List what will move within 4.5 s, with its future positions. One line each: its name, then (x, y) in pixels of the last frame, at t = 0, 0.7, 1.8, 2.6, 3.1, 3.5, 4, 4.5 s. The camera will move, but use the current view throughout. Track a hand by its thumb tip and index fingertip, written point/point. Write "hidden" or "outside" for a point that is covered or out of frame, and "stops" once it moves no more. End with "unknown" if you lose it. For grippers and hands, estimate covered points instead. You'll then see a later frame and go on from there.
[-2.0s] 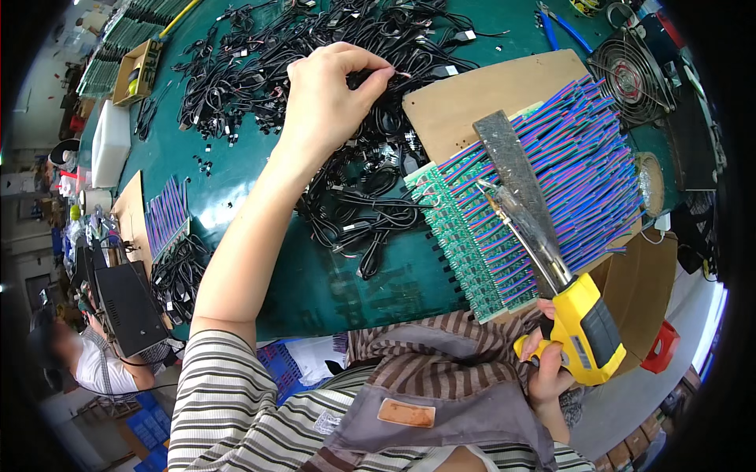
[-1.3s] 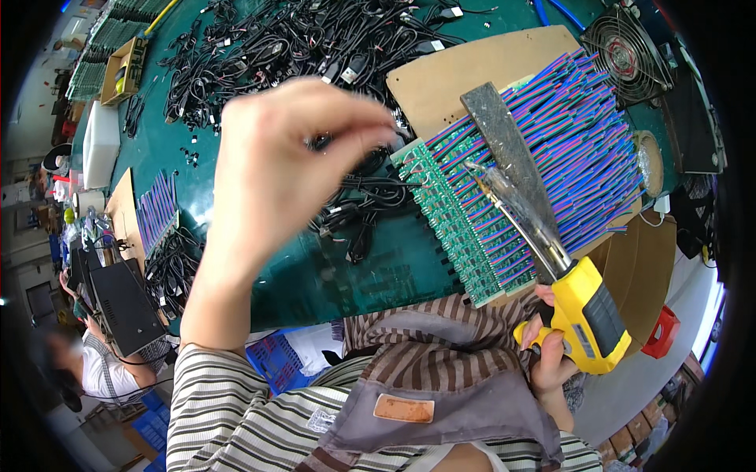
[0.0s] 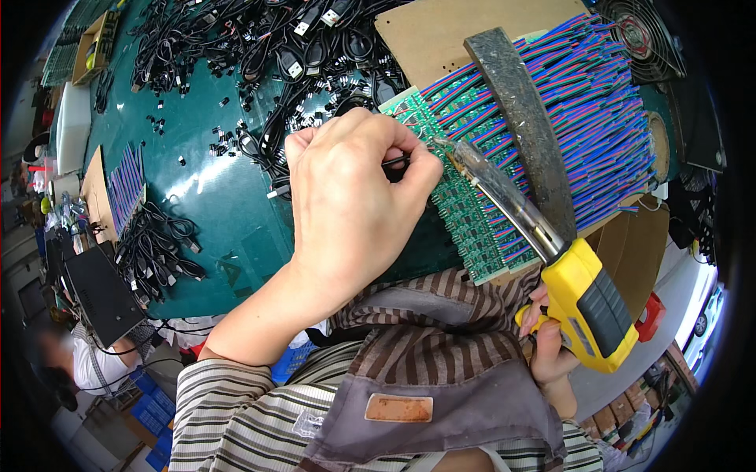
yellow soldering gun: (572, 267) (576, 283) (580, 291) (585, 282) (570, 285) (562, 283) (584, 285) (560, 278)
left hand: (405, 148)/(397, 144) (407, 150)/(395, 150) (418, 154)/(407, 145) (413, 160)/(420, 146) (413, 153)/(419, 140) (418, 154)/(421, 141) (417, 152)/(417, 140) (415, 154)/(414, 142)
right hand: (534, 323)/(548, 287) (550, 339)/(546, 294) (548, 350)/(548, 290) (562, 333)/(548, 287) (547, 336)/(540, 300) (521, 332)/(536, 302) (555, 340)/(545, 297) (524, 334)/(535, 298)

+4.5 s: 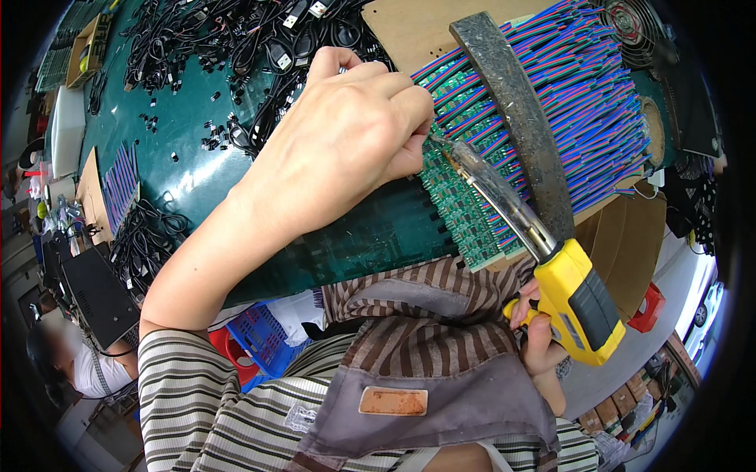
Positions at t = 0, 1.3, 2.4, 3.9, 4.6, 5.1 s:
yellow soldering gun: (559, 264) (673, 258) (549, 220) (620, 137) (633, 244) (600, 273)
black USB cable: hidden (278, 161) hidden hidden hidden (292, 147)
left hand: (407, 139)/(406, 127) (367, 201)/(394, 168) (558, 253)/(555, 234) (522, 296)/(517, 287) (447, 347)/(435, 327) (422, 160)/(412, 147)
right hand: (524, 322)/(534, 285) (648, 292)/(643, 255) (536, 167)/(511, 129) (536, 181)/(536, 140) (539, 289)/(549, 241) (568, 324)/(562, 276)

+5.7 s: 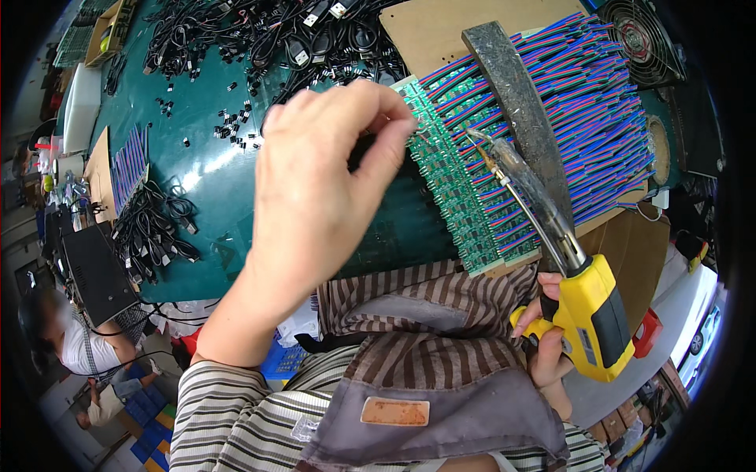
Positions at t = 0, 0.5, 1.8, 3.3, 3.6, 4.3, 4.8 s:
yellow soldering gun: (584, 281) (586, 280) (588, 275) (559, 271) (572, 275) (670, 330) (669, 294)
black USB cable: (329, 159) (348, 176) hidden hidden hidden hidden hidden
left hand: (390, 128)/(385, 118) (403, 138)/(403, 126) (418, 147)/(418, 127) (408, 144)/(403, 130) (409, 143)/(401, 132) (399, 147)/(392, 136) (404, 153)/(404, 132)
right hand: (551, 334)/(547, 278) (559, 333)/(546, 265) (556, 328)/(546, 275) (521, 330)/(529, 297) (530, 332)/(534, 298) (641, 334)/(648, 300) (636, 321)/(639, 282)

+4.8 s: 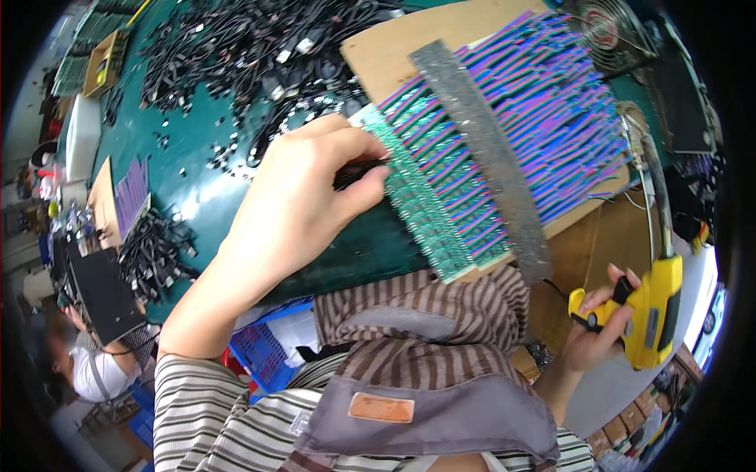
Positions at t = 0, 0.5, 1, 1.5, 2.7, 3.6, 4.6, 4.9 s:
yellow soldering gun: (661, 277) (559, 286) (550, 290) (546, 291) (561, 303) (563, 281) (556, 279) (557, 278)
black USB cable: hidden hidden hidden hidden hidden (259, 67) (259, 56) (243, 80)
left hand: (369, 174)/(367, 155) (361, 192)/(381, 170) (366, 196)/(382, 171) (367, 195)/(383, 170) (374, 202)/(386, 177) (260, 70)/(253, 61) (225, 44)/(223, 38) (131, 44)/(156, 22)
right hand: (628, 310)/(629, 270) (522, 352)/(520, 283) (513, 331)/(509, 320) (508, 337)/(508, 321) (514, 356)/(522, 311) (541, 324)/(540, 282) (526, 326)/(522, 282) (530, 328)/(524, 281)

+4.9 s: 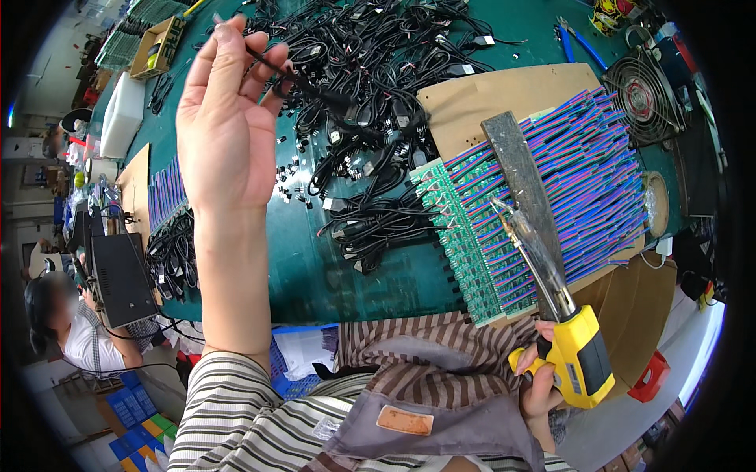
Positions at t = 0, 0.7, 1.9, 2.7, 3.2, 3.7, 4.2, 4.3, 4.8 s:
yellow soldering gun: (572, 328) (568, 340) (560, 343) (568, 348) (559, 351) (564, 360) (572, 354) (571, 353) (573, 347)
black USB cable: (337, 109) (346, 206) (345, 209) (342, 210) (341, 199) (340, 202) (337, 199) (344, 203) (377, 225)
black USB cable: hidden (381, 154) (381, 154) (381, 154) (381, 154) (381, 154) (381, 154) (381, 154) (419, 106)
left hand: (229, 38)/(255, 23) (425, 244)/(449, 229) (439, 232)/(439, 222) (438, 232)/(440, 223) (432, 243)/(450, 232) (432, 248)/(451, 234) (431, 237)/(451, 227) (443, 189)/(456, 178) (456, 107)/(449, 96)
right hand: (543, 369)/(542, 328) (537, 380)/(542, 335) (527, 374)/(522, 368) (528, 394)/(539, 346) (529, 379)/(520, 372) (523, 385)/(519, 378) (529, 395)/(543, 348) (531, 390)/(542, 348) (537, 385)/(543, 341)

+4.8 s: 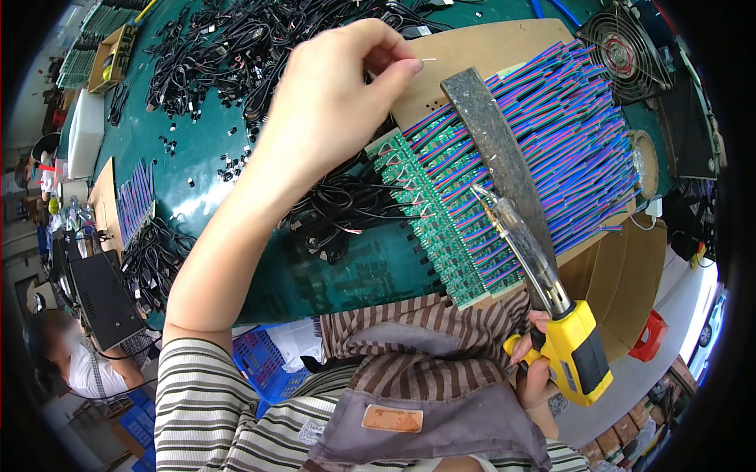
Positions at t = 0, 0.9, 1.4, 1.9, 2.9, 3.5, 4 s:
yellow soldering gun: (568, 323) (554, 325) (547, 328) (557, 333) (546, 338) (559, 339) (560, 335)
black USB cable: (371, 77) (311, 162) (297, 164) (297, 165) (300, 195) (305, 189) (299, 188)
left hand: (411, 71)/(403, 61) (407, 232)/(428, 215) (401, 226)/(423, 212) (401, 227)/(423, 213) (405, 254)/(427, 233) (408, 247)/(431, 229) (392, 247)/(422, 230)
right hand: (533, 367)/(536, 318) (520, 369)/(526, 335) (515, 361)/(511, 355) (523, 373)/(523, 348) (515, 371)/(510, 364) (522, 384)/(531, 338) (521, 383)/(531, 337)

